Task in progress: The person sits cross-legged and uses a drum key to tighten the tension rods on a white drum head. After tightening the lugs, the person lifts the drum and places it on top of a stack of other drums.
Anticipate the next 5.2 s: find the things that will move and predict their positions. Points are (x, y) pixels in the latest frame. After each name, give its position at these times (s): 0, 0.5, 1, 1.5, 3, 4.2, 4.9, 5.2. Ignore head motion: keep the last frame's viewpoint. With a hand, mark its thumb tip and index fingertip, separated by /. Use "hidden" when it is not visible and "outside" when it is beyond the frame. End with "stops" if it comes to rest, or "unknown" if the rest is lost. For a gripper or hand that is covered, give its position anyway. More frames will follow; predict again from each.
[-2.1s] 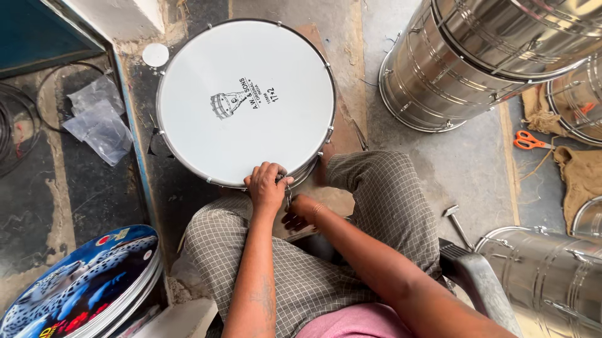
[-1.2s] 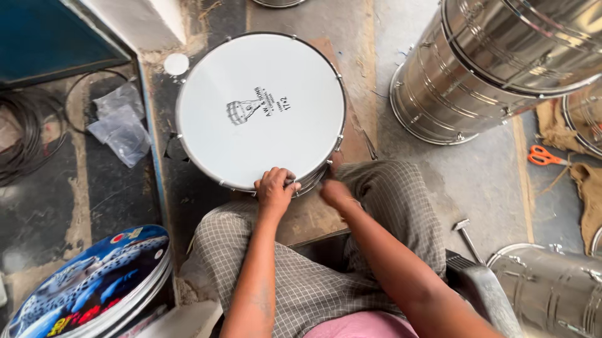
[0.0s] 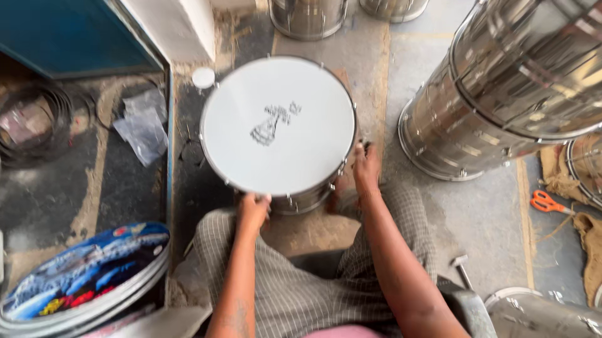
small metal drum key wrench: (364, 146) (298, 227) (294, 225) hidden hidden hidden hidden hidden
left hand: (269, 195)/(265, 201) (298, 207)/(289, 202) stops
right hand: (355, 148)/(360, 147) (297, 238)/(296, 237) (278, 226)/(278, 224) (317, 224)/(318, 225) (279, 223)/(280, 221) (297, 234)/(299, 234) (280, 226)/(279, 222) (300, 230)/(303, 226)

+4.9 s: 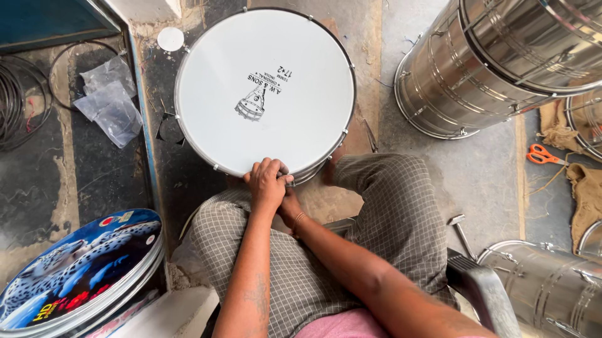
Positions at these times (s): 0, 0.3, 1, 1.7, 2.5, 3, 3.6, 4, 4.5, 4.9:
steel drum with white head: (265, 96) (265, 95) (268, 98) (267, 100) (268, 95) (268, 100) (273, 107) stops
small metal drum key wrench: hidden hidden hidden hidden (335, 147) (351, 114) (296, 202) (300, 197) (304, 191) hidden
left hand: (293, 176)/(283, 173) (292, 176)/(283, 173) (294, 176)/(284, 172) (293, 177)/(284, 173) (205, 137)/(199, 143) (262, 169)/(262, 177) (299, 185)/(286, 178) stops
right hand: (271, 193)/(270, 189) (292, 196)/(295, 191) (270, 192)/(268, 192) (297, 194)/(301, 196) (321, 146)/(329, 145) (343, 121)/(344, 120) (294, 212)/(294, 208) (277, 193)/(277, 191) (310, 198)/(313, 197) (279, 205)/(278, 204)

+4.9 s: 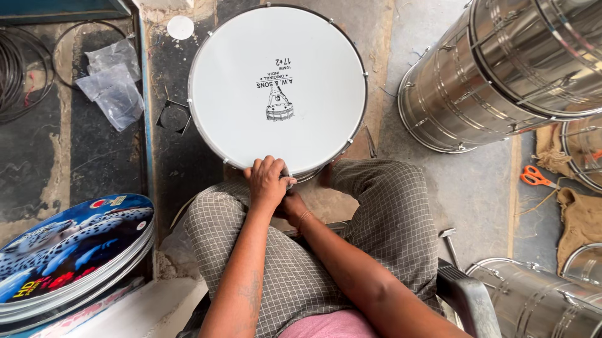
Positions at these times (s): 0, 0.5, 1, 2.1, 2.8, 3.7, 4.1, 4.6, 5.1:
small metal drum key wrench: hidden hidden hidden (290, 195) hidden (317, 176) (340, 159) (374, 130) (310, 196)
left hand: (296, 180)/(282, 173) (295, 180)/(281, 173) (296, 178)/(282, 171) (296, 178)/(281, 171) (296, 178)/(282, 170) (286, 163)/(277, 158) (211, 123)/(206, 126) (269, 167)/(266, 168) (303, 177)/(292, 169)
right hand: (272, 197)/(272, 196) (295, 192)/(300, 190) (272, 194)/(271, 192) (289, 203)/(285, 203) (274, 182)/(270, 182) (314, 178)/(320, 181) (328, 156)/(331, 160) (367, 123)/(370, 129) (307, 198)/(306, 194)

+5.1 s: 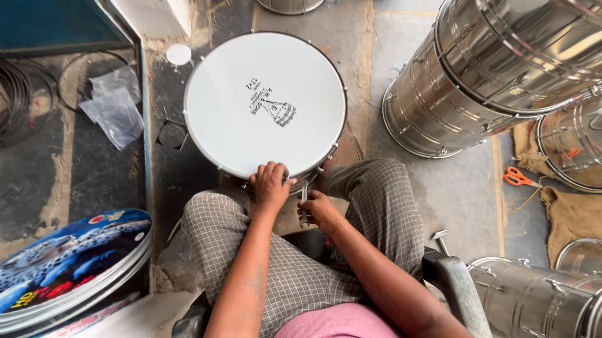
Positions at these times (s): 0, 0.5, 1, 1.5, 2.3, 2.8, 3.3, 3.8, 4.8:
small metal drum key wrench: (304, 199) (299, 201) (294, 203) (290, 204) (298, 201) (303, 199) hidden hidden (336, 150)
left hand: (295, 180)/(284, 173) (298, 183)/(285, 176) (296, 185)/(285, 179) (297, 185)/(285, 178) (296, 182)/(284, 177) (298, 183)/(286, 177) (299, 184)/(286, 178) (298, 183)/(287, 177) (210, 148)/(202, 149)
right hand: (301, 201)/(300, 198) (275, 204)/(276, 205) (286, 206)/(286, 208) (283, 216)/(286, 218) (282, 205)/(281, 206) (306, 212)/(309, 205) (275, 200)/(275, 200) (297, 194)/(302, 193) (325, 150)/(330, 152)

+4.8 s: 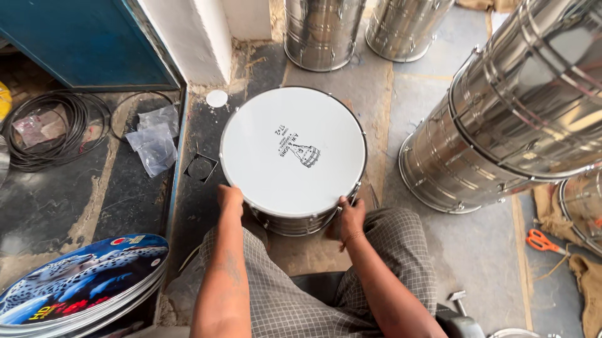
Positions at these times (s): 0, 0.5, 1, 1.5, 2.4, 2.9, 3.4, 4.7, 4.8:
small metal drum key wrench: (354, 195) (388, 165) (328, 253) (307, 253) (319, 240) (305, 249) hidden (312, 244) (307, 246)
left hand: (235, 188)/(228, 188) (287, 219)/(283, 223) (317, 237)/(303, 225) stops
right hand: (343, 195)/(348, 197) (376, 165)/(379, 164) (330, 257)/(327, 254) (304, 263)/(306, 269) (326, 239)/(327, 235) (300, 256)/(299, 255) (318, 241)/(320, 240) (318, 251)/(319, 248) (313, 257)/(315, 253)

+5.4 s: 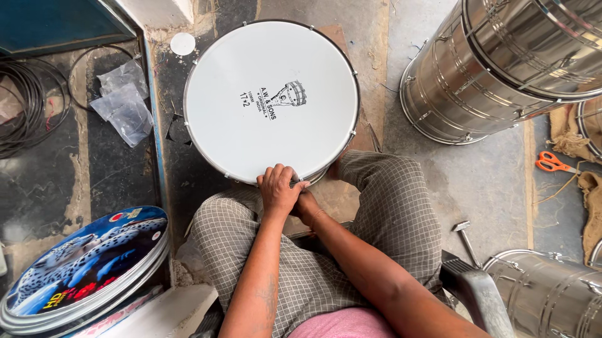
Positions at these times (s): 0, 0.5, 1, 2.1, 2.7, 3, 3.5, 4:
small metal drum key wrench: (308, 190) (309, 186) (328, 177) hidden (301, 200) (299, 193) (312, 185) (296, 191)
left hand: (309, 184)/(292, 178) (308, 184)/(292, 178) (216, 142)/(198, 146) (290, 163)/(280, 167) (306, 184)/(292, 177) (304, 183)/(291, 176) stops
right hand: (289, 193)/(287, 196) (314, 188)/(318, 186) (329, 178)/(329, 182) (362, 142)/(360, 140) (296, 211)/(298, 208) (285, 194)/(288, 188) (321, 191)/(322, 188) (284, 193)/(280, 193)

